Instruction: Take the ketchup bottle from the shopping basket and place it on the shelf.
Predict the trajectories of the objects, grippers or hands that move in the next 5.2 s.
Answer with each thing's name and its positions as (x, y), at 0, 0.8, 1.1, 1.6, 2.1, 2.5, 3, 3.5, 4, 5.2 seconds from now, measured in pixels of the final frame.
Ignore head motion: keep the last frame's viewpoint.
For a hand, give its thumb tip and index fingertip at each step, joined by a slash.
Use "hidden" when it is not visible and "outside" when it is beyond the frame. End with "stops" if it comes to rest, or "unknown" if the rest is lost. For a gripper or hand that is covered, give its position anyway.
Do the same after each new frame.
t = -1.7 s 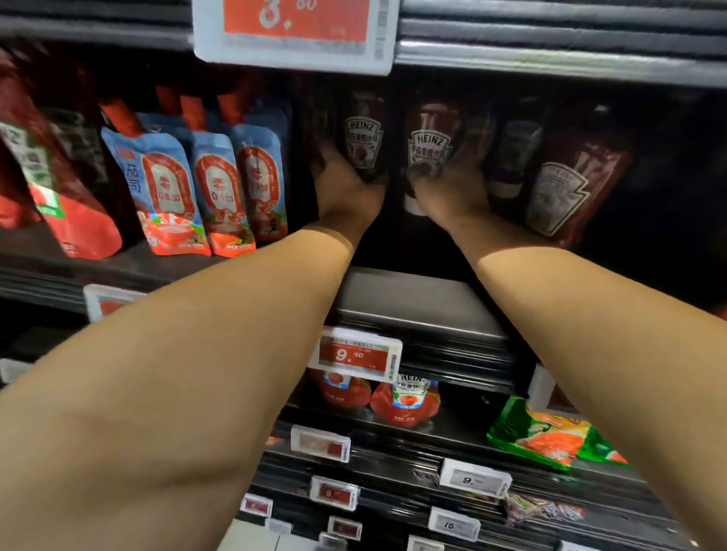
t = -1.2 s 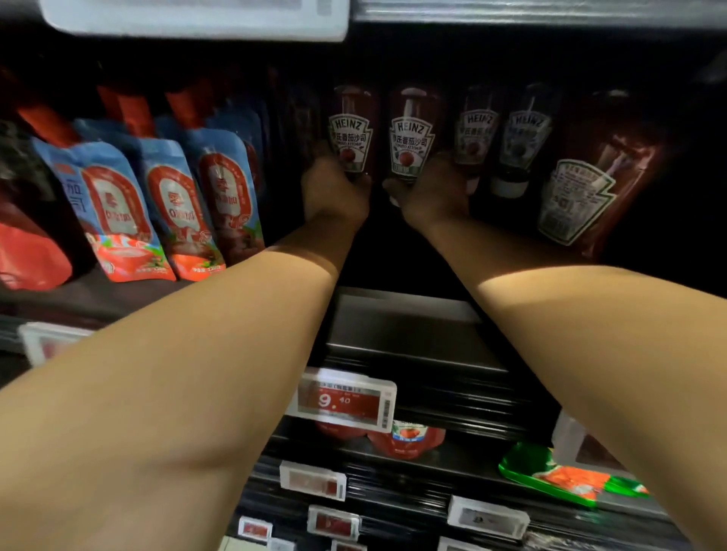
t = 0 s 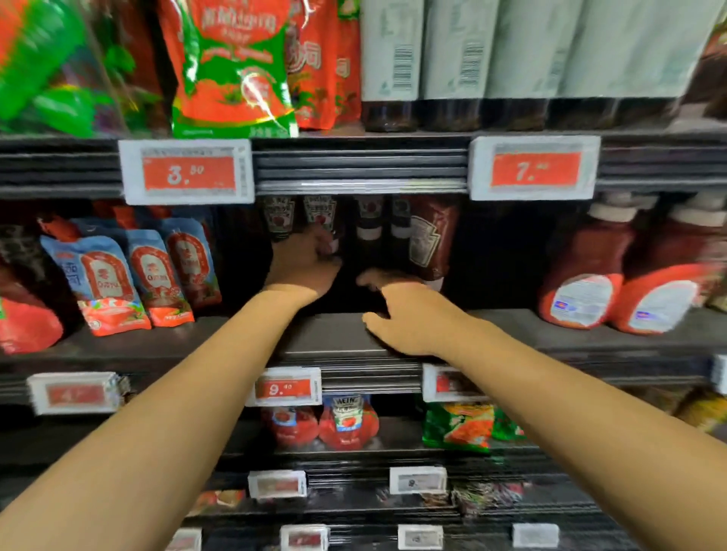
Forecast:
Heinz ketchup bottle: (429, 237) (426, 235) (399, 231) (370, 225) (371, 222) (372, 222) (367, 224) (372, 219) (370, 213) (356, 218)
left hand: (334, 260)/(332, 248) (416, 256)/(406, 232) (389, 250)/(382, 227) (370, 242)/(355, 224) (366, 236)/(354, 235) (376, 242)/(355, 237) (371, 247)/(354, 227) (327, 250)/(263, 215) (319, 238)/(268, 215) (297, 239)/(293, 233)
right hand: (366, 314)/(368, 285) (411, 274)/(425, 246) (388, 264)/(397, 238) (387, 255)/(385, 233) (380, 257)/(383, 234) (357, 265)/(370, 229) (362, 261)/(375, 228) (365, 246)/(383, 217) (354, 240)/(385, 214) (403, 258)/(412, 253)

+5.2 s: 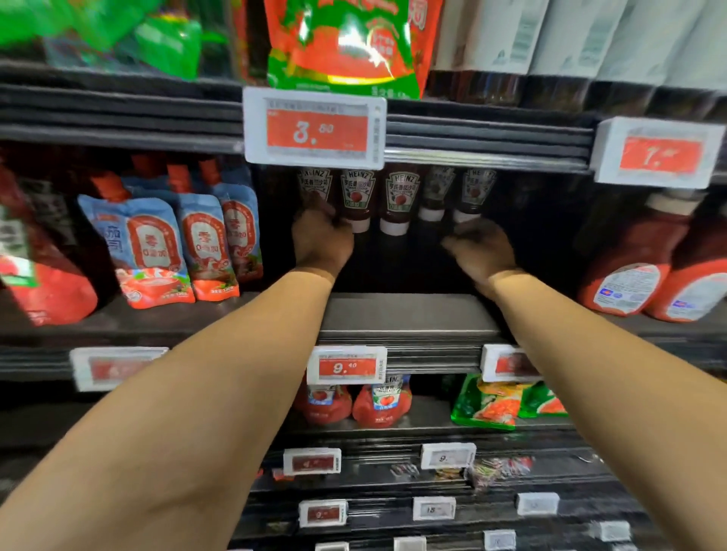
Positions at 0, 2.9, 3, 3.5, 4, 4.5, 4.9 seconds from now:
Heinz ketchup bottle: (316, 191) hidden hidden hidden (332, 193) stops
Heinz ketchup bottle: hidden outside outside outside (424, 417) (329, 273) (347, 266)
Heinz ketchup bottle: hidden outside outside outside outside (434, 252) (403, 226)
left hand: (337, 215)/(331, 209) outside outside outside (474, 464)/(442, 392) (364, 303)/(346, 266) (382, 292)/(358, 255)
right hand: (442, 241)/(449, 236) outside outside outside (622, 529)/(568, 422) (408, 267)/(426, 237) (374, 258)/(396, 211)

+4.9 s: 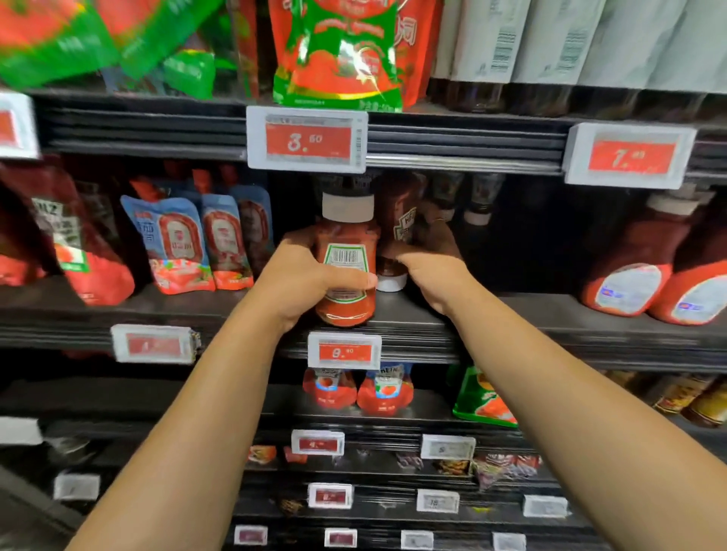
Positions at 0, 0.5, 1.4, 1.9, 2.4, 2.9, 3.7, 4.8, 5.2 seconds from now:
Heinz ketchup bottle: (346, 260) (458, 275) (509, 252) (485, 241) (490, 231) (493, 233) (491, 221) (455, 193) (450, 193)
Heinz ketchup bottle: (398, 225) (415, 227) stops
left hand: (375, 284)/(359, 251) (494, 303)/(467, 262) (494, 242)/(467, 210) (485, 266)/(468, 243) (493, 280)/(468, 240) (500, 270)/(467, 241) (483, 234)/(473, 219) (429, 221)/(404, 203) (445, 227)/(423, 199)
right hand: (373, 254)/(399, 211) (478, 303)/(464, 261) (516, 287)/(528, 239) (487, 225)/(503, 190) (487, 255)/(492, 220) (513, 250)/(513, 216) (480, 232)/(497, 205) (447, 200)/(462, 194) (451, 212)/(462, 201)

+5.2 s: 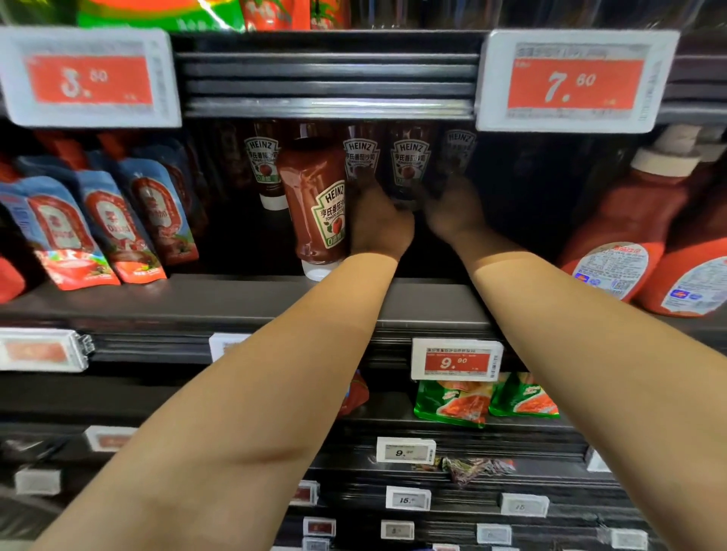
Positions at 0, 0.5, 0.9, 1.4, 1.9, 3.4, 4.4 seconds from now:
Heinz ketchup bottle: (317, 208) (317, 208) (306, 200) (335, 211) (387, 212) (469, 163) (455, 163)
left hand: (400, 202)/(375, 169) (366, 242)/(383, 229) (324, 240)/(298, 217) (352, 244)/(326, 193) (399, 245)/(376, 196) (293, 183)/(260, 161) (282, 180)/(243, 160)
right hand: (410, 184)/(426, 172) (389, 210)/(382, 207) (322, 232)/(326, 189) (340, 220)/(364, 199) (382, 222)/(403, 195) (444, 181)/(492, 153) (411, 180)/(483, 156)

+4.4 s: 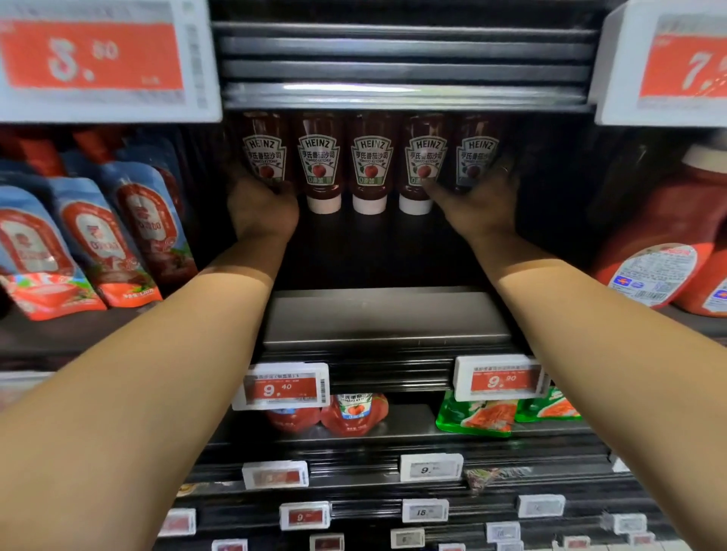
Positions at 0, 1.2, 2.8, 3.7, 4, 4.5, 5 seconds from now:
Heinz ketchup bottle: (476, 160) hidden hidden hidden (581, 321) hidden hidden
Heinz ketchup bottle: hidden hidden outside outside outside (316, 294) (300, 212)
Heinz ketchup bottle: hidden hidden outside outside outside (450, 272) (468, 215)
left hand: (283, 181)/(238, 160) (371, 510)/(389, 504) outside outside outside (352, 376)/(334, 250) (346, 260)/(279, 180)
right hand: (425, 180)/(496, 152) (617, 550)/(622, 523) outside outside outside/(554, 527) (412, 279)/(410, 238) (428, 234)/(463, 176)

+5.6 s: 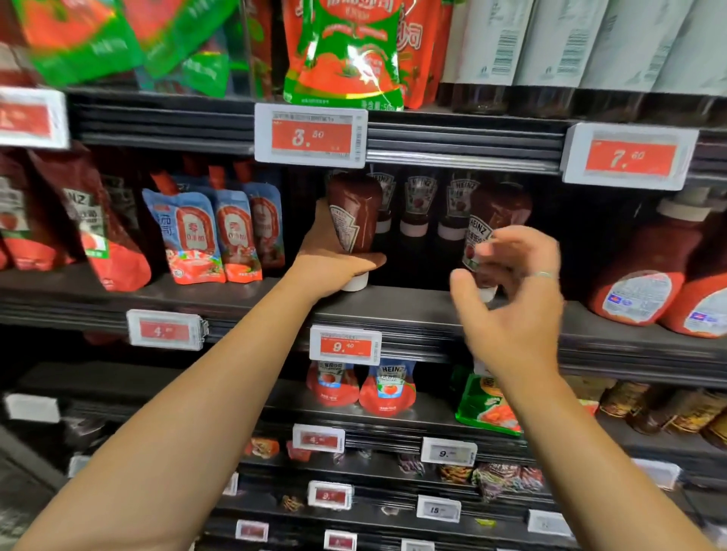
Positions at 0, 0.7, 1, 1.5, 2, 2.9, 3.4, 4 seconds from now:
Heinz ketchup bottle: (352, 224) (348, 211) (345, 205) (344, 208) (346, 208) (334, 202) stops
left hand: (385, 258)/(345, 204) (379, 242)/(340, 216) (366, 240)/(335, 208) (346, 228)/(338, 206) (334, 207)/(337, 195) (348, 229)/(330, 214) (353, 223)/(322, 207) (429, 257)/(417, 229)
right hand: (458, 272)/(499, 232) (335, 201)/(345, 174) (337, 190)/(351, 173) (357, 190)/(365, 178) (363, 188)/(367, 185) (342, 217)/(350, 221) (357, 228)/(352, 222) (440, 297)/(434, 279)

